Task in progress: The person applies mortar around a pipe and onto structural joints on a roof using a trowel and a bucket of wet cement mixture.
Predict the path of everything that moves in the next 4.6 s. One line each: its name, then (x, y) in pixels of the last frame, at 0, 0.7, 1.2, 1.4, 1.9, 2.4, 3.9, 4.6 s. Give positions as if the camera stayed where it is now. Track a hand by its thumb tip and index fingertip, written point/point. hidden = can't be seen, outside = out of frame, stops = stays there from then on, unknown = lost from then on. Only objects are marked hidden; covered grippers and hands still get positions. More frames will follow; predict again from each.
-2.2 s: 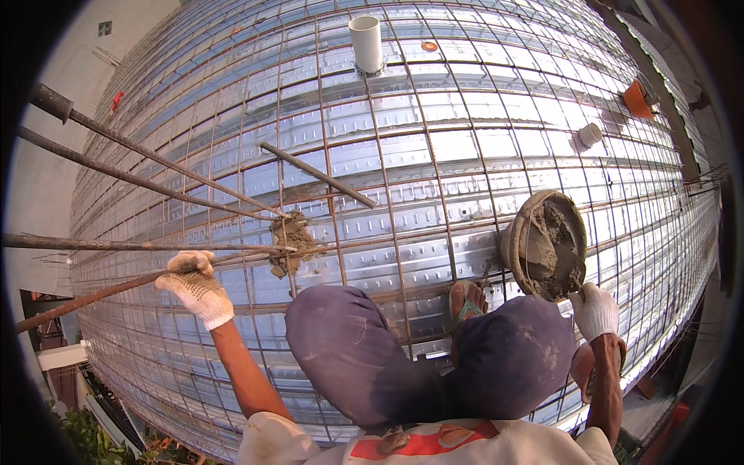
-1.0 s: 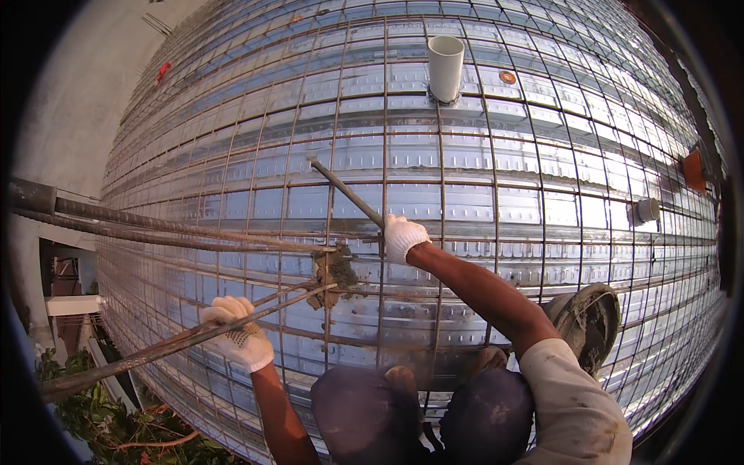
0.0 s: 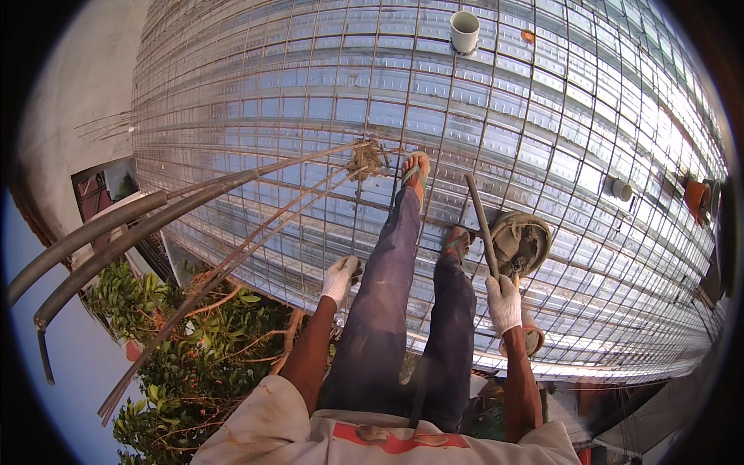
dark gray tube: (484, 230) (516, 101) (487, 36) (483, 33) (491, 24) (499, 14) (467, 23) (474, 20)
left hand: (354, 258)/(358, 259) (425, 103)/(418, 100) (458, 39)/(455, 29) (456, 35)/(454, 31) (458, 32)/(457, 30) (458, 32)/(457, 30) (455, 38)/(455, 35) (447, 34)/(447, 29)
right hand: (490, 281)/(491, 286) (516, 168)/(519, 165) (502, 83)/(506, 64) (499, 74)/(504, 56) (500, 60)/(505, 41) (499, 52)/(505, 31) (493, 56)/(490, 34) (487, 58)/(486, 38)

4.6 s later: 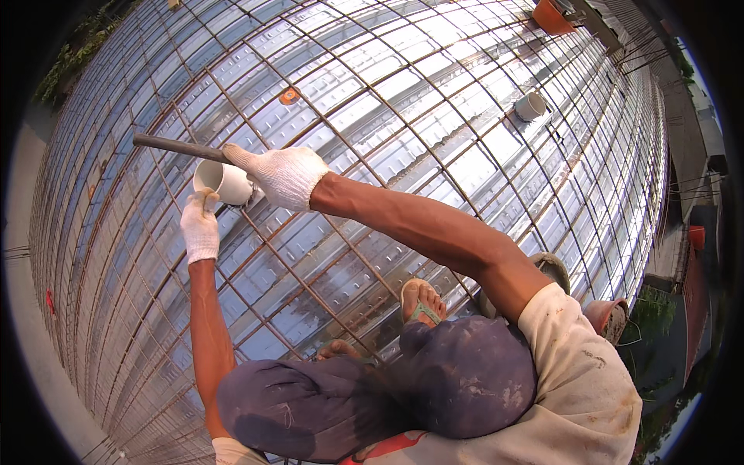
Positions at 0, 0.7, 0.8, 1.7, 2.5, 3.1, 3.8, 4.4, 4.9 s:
dark gray tube: (198, 151) (196, 153) (199, 133) (232, 164) (278, 131) (414, 137) (400, 145) stops
left hand: (214, 194)/(210, 190) (227, 192)/(226, 191) (228, 191)/(227, 189) (233, 188)/(232, 186) (221, 199)/(208, 191) (242, 276)/(227, 274) (219, 248)/(219, 262) (221, 250)/(232, 265) (226, 258)/(235, 270)
right hand: (258, 176)/(232, 154) (266, 166)/(235, 145) (269, 166)/(238, 144) (285, 171)/(257, 152) (322, 160)/(318, 130) (418, 165)/(435, 164) (466, 206)/(464, 190) (358, 154)/(357, 134) (368, 159)/(367, 140)

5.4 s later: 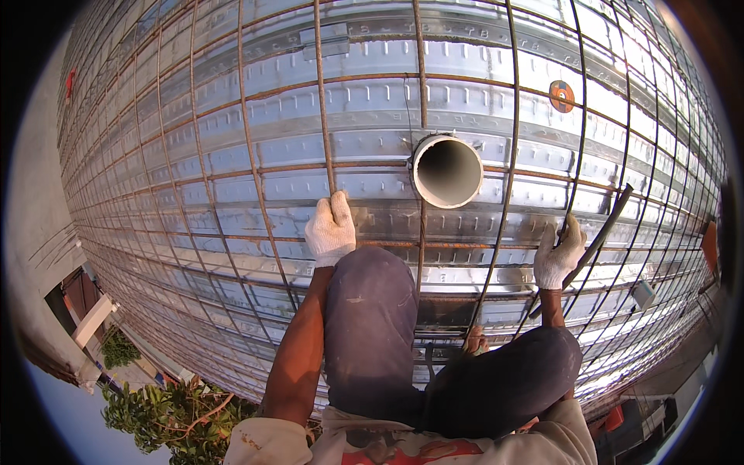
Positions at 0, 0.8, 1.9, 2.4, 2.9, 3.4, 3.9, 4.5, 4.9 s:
wooden-handled trowel: hidden hidden (502, 420) (501, 412) (511, 428) (507, 413) (504, 419) (555, 355) (498, 195)
left hand: (338, 193)/(338, 207) (341, 164)/(338, 180) (326, 134)/(326, 145) (322, 131)/(321, 142) (323, 131)/(322, 142) (319, 130)/(318, 142) (316, 132)/(314, 144) (338, 168)/(332, 169) (344, 171)/(337, 174)
right hand: (550, 226)/(569, 215) (552, 219)/(571, 203) (499, 434)/(506, 430) (493, 422)/(495, 421) (497, 442)/(499, 441) (500, 419)/(496, 425) (494, 430)/(490, 432) (541, 389)/(538, 374) (496, 239)/(504, 235)

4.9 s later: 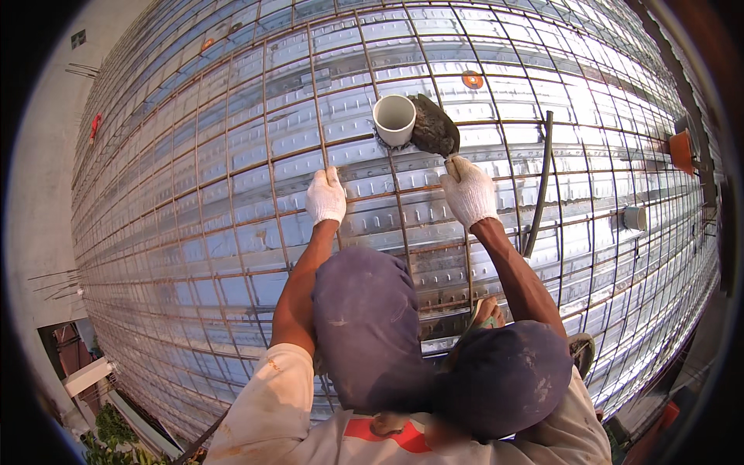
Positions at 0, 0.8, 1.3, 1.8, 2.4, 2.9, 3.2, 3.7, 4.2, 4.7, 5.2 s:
wooden-handled trowel: (439, 137) (423, 191) (428, 154) (466, 151) (441, 129) (436, 146) (437, 127) (547, 152) (585, 403) (560, 406) (532, 392)
left hand: (333, 166)/(329, 177) (331, 167)/(327, 179) (332, 165)/(327, 176) (332, 166)/(330, 179) (334, 166)/(331, 179) (334, 166)/(331, 178) (335, 166)/(332, 177) (332, 162)/(329, 174) (319, 155)/(310, 163) stops
right hand: (452, 171)/(459, 170) (435, 199)/(426, 219) (443, 165)/(442, 189) (502, 153)/(500, 152) (475, 131)/(477, 127) (472, 147)/(473, 146) (469, 126)/(475, 122) (575, 188)/(579, 178) (579, 425)/(583, 426) (551, 427)/(555, 429) (529, 403)/(527, 408)

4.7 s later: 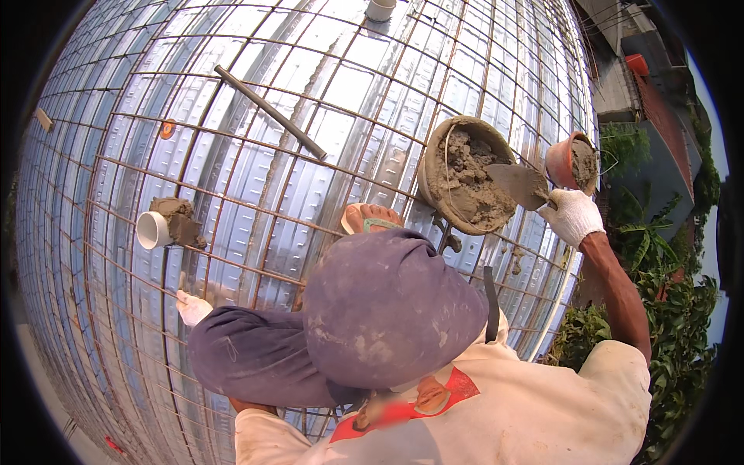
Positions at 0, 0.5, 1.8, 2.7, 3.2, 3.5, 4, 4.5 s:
wooden-handled trowel: (524, 187) (484, 212) (381, 152) (213, 245) (201, 191) (202, 202) (194, 200) (196, 199)
left hand: (176, 289)/(183, 296) (176, 288)/(183, 296) (191, 286)/(196, 291) stops
right hand: (541, 211)/(549, 206) (493, 223)/(501, 225) (413, 185)/(415, 174) (229, 240)/(236, 222) (224, 181)/(228, 169) (217, 182)/(219, 172) (205, 163)/(204, 165) (209, 177)/(209, 166)

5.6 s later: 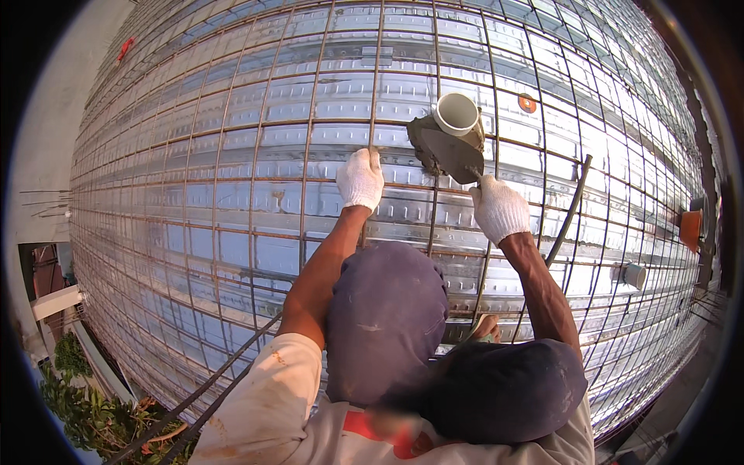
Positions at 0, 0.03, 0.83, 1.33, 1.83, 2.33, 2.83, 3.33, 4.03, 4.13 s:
wooden-handled trowel: (460, 162) (470, 164) (591, 368) (528, 411) (521, 407) (515, 409) (509, 420) (570, 376) (515, 86) (487, 97)
left hand: (377, 151)/(371, 160) (376, 152)/(371, 160) (369, 146)/(358, 148) (360, 135)/(342, 133) (358, 139)/(343, 137) (366, 142)/(352, 142) (357, 134)/(341, 134) (370, 147)/(359, 151) (379, 160)/(372, 171) (380, 160)/(374, 170)
right hand: (478, 192)/(490, 189) (482, 195)/(493, 193) (578, 401)/(582, 400) (517, 434)/(521, 437) (514, 417)/(512, 422) (507, 421)/(501, 426) (506, 428)/(500, 427) (560, 402)/(558, 397) (540, 123)/(541, 119) (518, 127)/(522, 122)

